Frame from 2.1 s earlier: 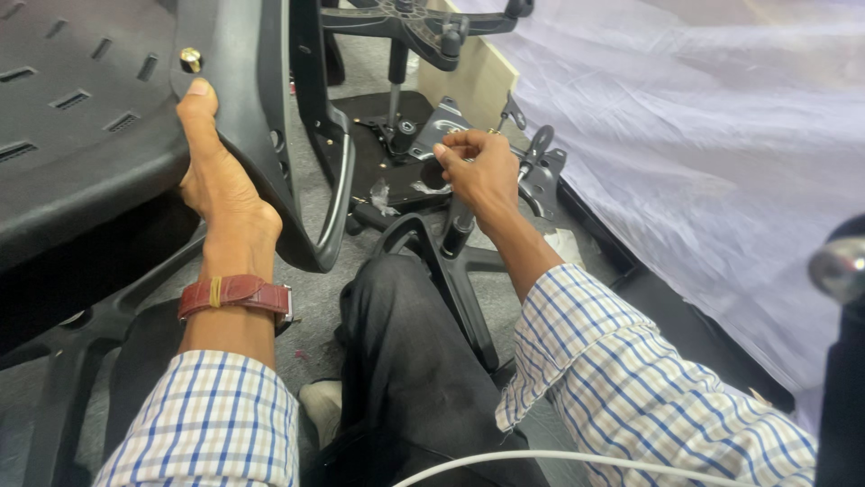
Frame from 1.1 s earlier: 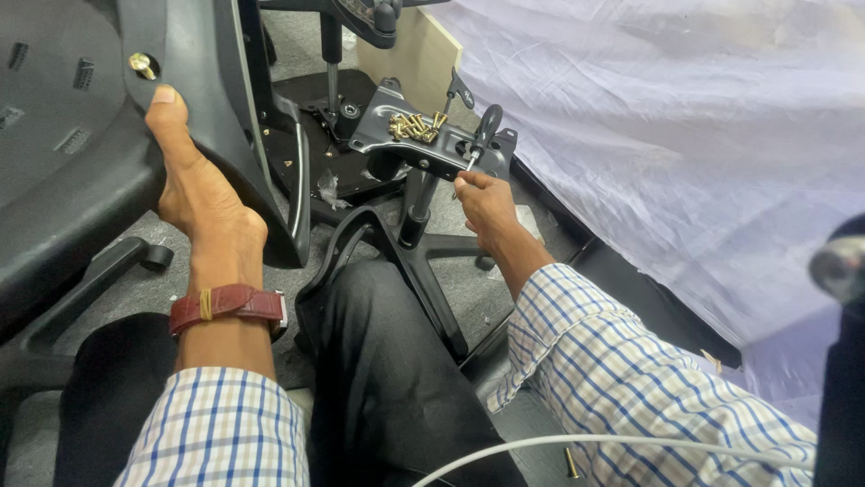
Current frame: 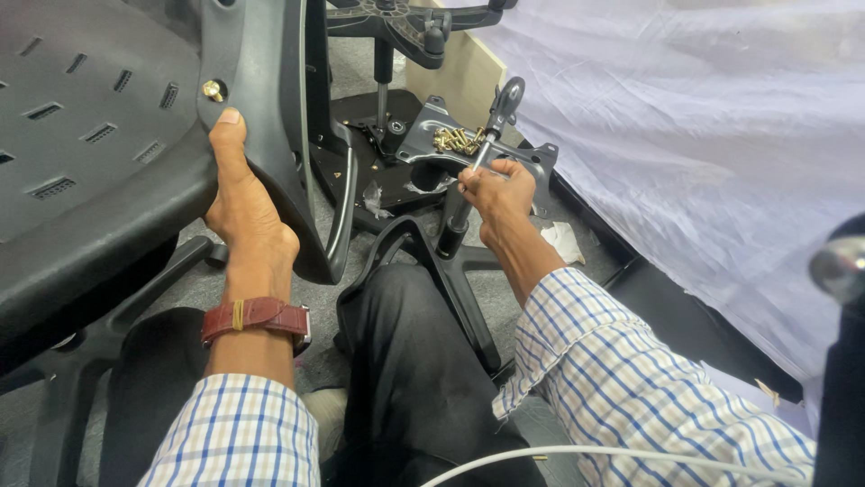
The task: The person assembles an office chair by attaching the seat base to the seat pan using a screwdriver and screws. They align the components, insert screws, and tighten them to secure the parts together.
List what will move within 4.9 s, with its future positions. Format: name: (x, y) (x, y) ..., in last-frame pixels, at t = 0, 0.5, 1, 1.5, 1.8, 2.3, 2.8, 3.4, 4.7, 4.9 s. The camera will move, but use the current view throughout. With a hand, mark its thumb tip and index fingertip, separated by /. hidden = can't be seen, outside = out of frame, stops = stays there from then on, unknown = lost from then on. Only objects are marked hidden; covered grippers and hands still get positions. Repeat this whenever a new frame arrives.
black-handled screwdriver: (489, 138) (382, 49) outside outside outside outside outside outside outside outside
brass screw: (214, 91) (214, 91) (214, 91) (214, 91) (214, 91) (214, 91) (214, 91) (129, 94) (137, 96) (125, 98)
black slotted chair shell with armrest: (122, 108) (28, 91) outside outside outside outside outside outside outside outside
left hand: (237, 115)/(237, 132) (177, 110)/(183, 130) (116, 107)/(147, 122) (89, 116)/(144, 138) (105, 117)/(148, 134) (107, 119)/(148, 140) (125, 122)/(168, 146) (135, 128)/(163, 152) (124, 129)/(152, 143) (125, 129)/(159, 149)
right hand: (466, 176)/(488, 166) (368, 111)/(398, 95) (227, 58)/(258, 2) (107, 13)/outside (71, 2)/outside outside outside outside outside outside

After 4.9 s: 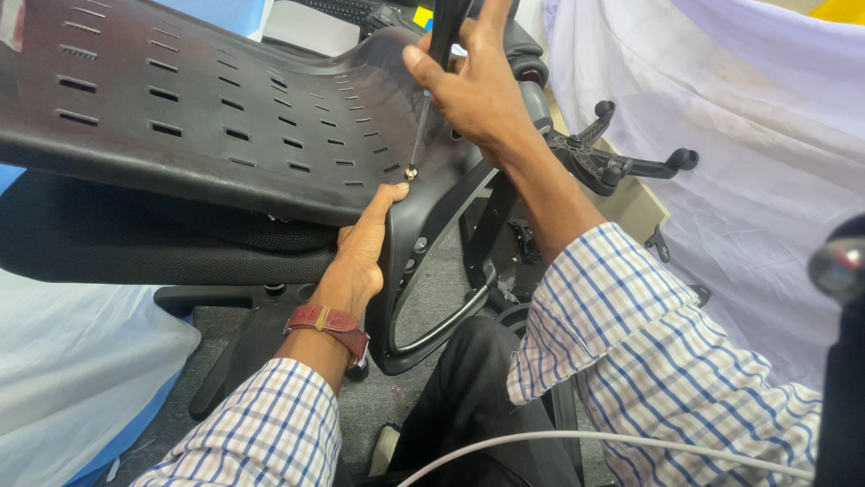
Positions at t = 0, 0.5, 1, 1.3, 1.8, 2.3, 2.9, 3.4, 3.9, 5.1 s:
right hand: (416, 59)/outside (446, 23)/outside outside outside outside outside outside outside outside (436, 16)/outside

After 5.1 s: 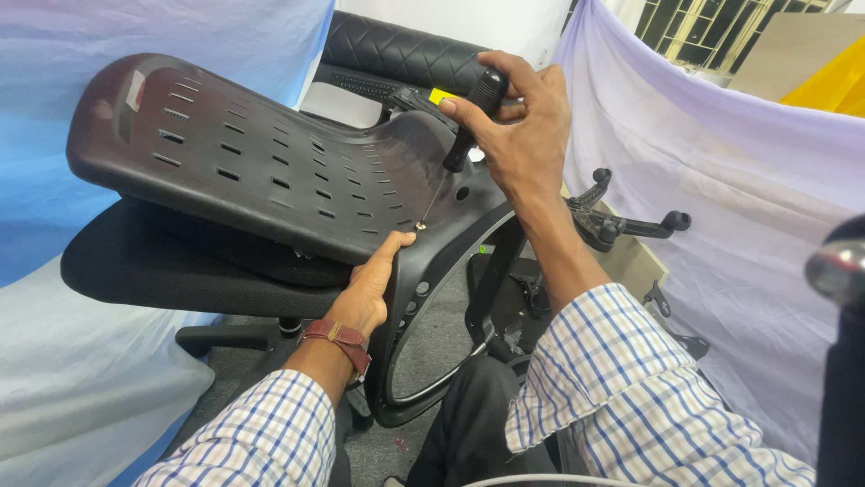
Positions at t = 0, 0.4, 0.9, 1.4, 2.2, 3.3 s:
right hand: (453, 107)/(481, 64) (463, 104)/(489, 67) (456, 109)/(478, 51) (462, 113)/(476, 45) (446, 132)/(466, 78) (433, 122)/(481, 86)

